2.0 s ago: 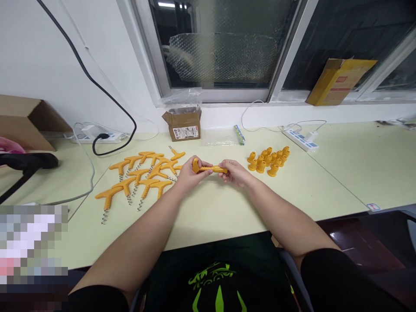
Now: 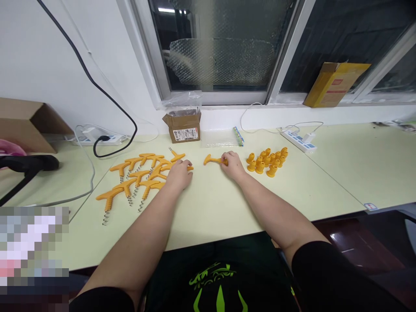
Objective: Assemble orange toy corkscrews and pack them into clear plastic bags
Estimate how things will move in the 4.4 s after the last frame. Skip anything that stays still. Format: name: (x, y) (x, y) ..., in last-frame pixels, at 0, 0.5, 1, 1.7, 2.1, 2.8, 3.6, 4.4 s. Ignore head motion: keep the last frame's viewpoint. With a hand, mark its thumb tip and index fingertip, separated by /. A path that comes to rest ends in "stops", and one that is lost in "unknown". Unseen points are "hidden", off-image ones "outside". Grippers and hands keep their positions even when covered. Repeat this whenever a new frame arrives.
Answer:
orange T-handle corkscrew: (187, 168) (191, 170) (191, 164) (195, 163) (196, 165) stops
orange plastic sleeve: (250, 158) (250, 158) (249, 156) (228, 161) (221, 165) (220, 169) (217, 165) (219, 170)
left hand: (191, 173)/(192, 167) (194, 176)/(195, 167) (196, 163)/(194, 162) (197, 160)/(190, 160) (202, 161)/(194, 161) (212, 172)/(199, 167) stops
right hand: (223, 164)/(221, 162) (228, 160)/(226, 154) (248, 158)/(246, 157) (223, 162)/(224, 160) (219, 169)/(217, 164) (216, 165)/(219, 169) (217, 168)/(218, 163) (216, 166)/(218, 168)

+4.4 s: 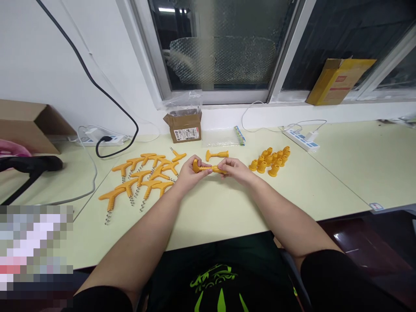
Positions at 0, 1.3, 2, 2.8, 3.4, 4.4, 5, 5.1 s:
orange T-handle corkscrew: (197, 166) (209, 164) (210, 160) stops
orange plastic sleeve: (220, 170) (222, 163) stops
orange T-handle corkscrew: (168, 167) (170, 167) (189, 163) (190, 161) (196, 164) (200, 170) (196, 166) (197, 168)
orange plastic sleeve: (254, 165) (254, 165) (252, 165) (239, 163) (227, 165) (223, 176) (219, 166) (221, 171)
left hand: (214, 171)/(200, 167) (179, 171)/(183, 165) (193, 162)/(193, 158) (202, 164)/(192, 158) (207, 168)/(200, 165) (216, 178)/(203, 171) (212, 171)/(198, 167) (214, 174)/(200, 169)
right hand: (217, 166)/(219, 168) (226, 166)/(221, 162) (249, 157)/(250, 153) (235, 169)/(235, 163) (222, 170)/(226, 165) (214, 168)/(219, 177) (219, 168)/(219, 167) (219, 167)/(220, 170)

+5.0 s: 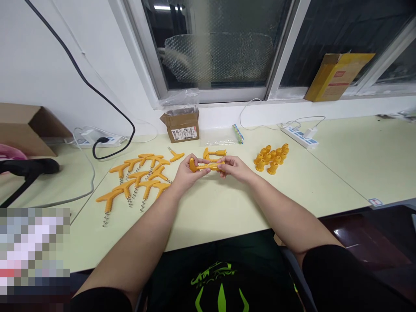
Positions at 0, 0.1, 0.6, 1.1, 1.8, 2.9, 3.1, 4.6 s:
orange T-handle corkscrew: (194, 166) (195, 167) (194, 165) (198, 167) (207, 172) (211, 164) stops
orange plastic sleeve: (217, 166) (219, 170) (217, 164) (219, 171) (222, 170) (224, 162) stops
orange T-handle corkscrew: (176, 157) (176, 157) (176, 157) (176, 157) (177, 158) (184, 156) (184, 159) (197, 162)
left hand: (210, 171)/(196, 166) (212, 173)/(198, 169) (211, 170)/(197, 167) (213, 173)/(201, 168) (185, 166)/(182, 158) (187, 159)/(187, 157) (183, 156)/(185, 155) (207, 162)/(203, 164)
right hand: (217, 167)/(217, 166) (217, 166)/(219, 169) (216, 167)/(216, 163) (214, 168)/(215, 170) (223, 173)/(221, 171) (225, 164)/(222, 158) (236, 157)/(237, 152) (219, 170)/(218, 165)

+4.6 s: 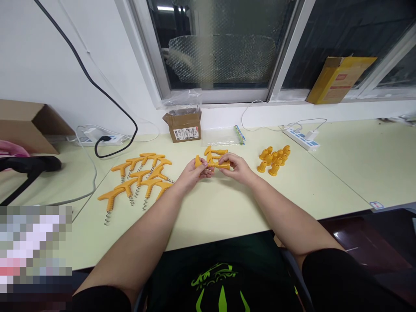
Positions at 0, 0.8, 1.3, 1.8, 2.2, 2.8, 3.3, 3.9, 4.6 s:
orange T-handle corkscrew: (199, 162) (199, 165) (198, 163) (198, 162) (202, 166) (214, 167) (235, 148) (228, 148) (228, 148)
orange plastic sleeve: (223, 166) (223, 167) (218, 164) (219, 162) (225, 169) (234, 167) (243, 156) (234, 156) (234, 156)
orange T-handle corkscrew: (164, 162) (164, 162) (164, 162) (164, 162) (164, 162) (164, 162) (164, 162) (164, 162) (178, 161)
left hand: (210, 162)/(205, 164) (216, 169)/(206, 166) (213, 167)/(203, 163) (213, 164)/(203, 162) (218, 171)/(210, 168) (205, 164)/(200, 159) (192, 167)/(191, 164) (173, 170)/(170, 164) (172, 170)/(173, 159)
right hand: (221, 170)/(220, 165) (219, 159)/(218, 168) (220, 161)/(221, 165) (217, 167)/(219, 162) (220, 164)/(221, 170) (235, 171)/(238, 166) (241, 155)/(243, 156) (242, 154)/(240, 152) (259, 167)/(258, 164)

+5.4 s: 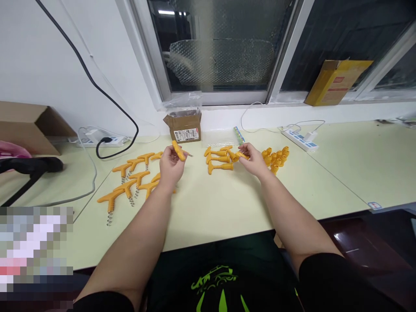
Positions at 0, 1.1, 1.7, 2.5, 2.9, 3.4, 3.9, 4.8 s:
orange T-handle corkscrew: (179, 152) (198, 165) (195, 164) (199, 166) (243, 138) (237, 152) stops
orange plastic sleeve: (242, 156) (219, 167) (218, 166) (219, 170) (247, 152) (244, 160) stops
orange T-handle corkscrew: (158, 175) (158, 175) (158, 175) (158, 175) (160, 176) (163, 175) (177, 164) (192, 167)
orange plastic sleeve: hidden hidden hidden hidden hidden hidden (262, 155) (238, 158)
left hand: (186, 154)/(181, 149) (212, 167)/(202, 163) (210, 166)/(197, 161) (208, 165)/(200, 156) (176, 172)/(173, 165) (172, 177)/(173, 167) (178, 166)/(182, 160) (196, 160)/(191, 162)
right hand: (240, 158)/(239, 150) (216, 171)/(216, 166) (218, 167)/(220, 165) (220, 164)/(222, 168) (241, 152)/(247, 153) (240, 164)/(240, 161) (259, 156)/(261, 156) (236, 159)/(238, 150)

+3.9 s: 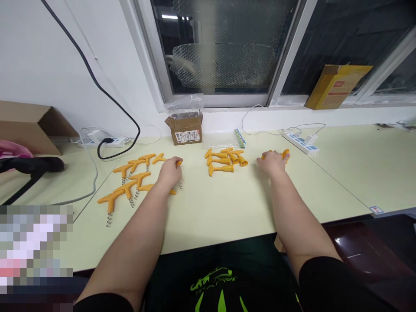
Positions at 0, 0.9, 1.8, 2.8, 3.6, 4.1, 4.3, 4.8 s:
orange T-handle corkscrew: (178, 165) (192, 168) (196, 167) (196, 166) (199, 169) (205, 156) (204, 158) (200, 160)
orange plastic sleeve: (263, 157) (239, 160) (226, 169) (219, 168) (220, 175) (216, 170) (211, 172) (199, 170)
left hand: (178, 167)/(182, 161) (197, 162)/(191, 163) (209, 172)/(199, 167) (213, 170)/(198, 166) (215, 176)/(203, 168) (211, 165)/(203, 166) (212, 169)/(205, 167) (198, 165)/(198, 166)
right hand: (260, 159)/(261, 158) (236, 161)/(239, 151) (219, 174)/(221, 167) (217, 174)/(217, 168) (218, 170)/(219, 174) (211, 176)/(219, 171) (210, 185)/(210, 176) (220, 175)/(219, 172)

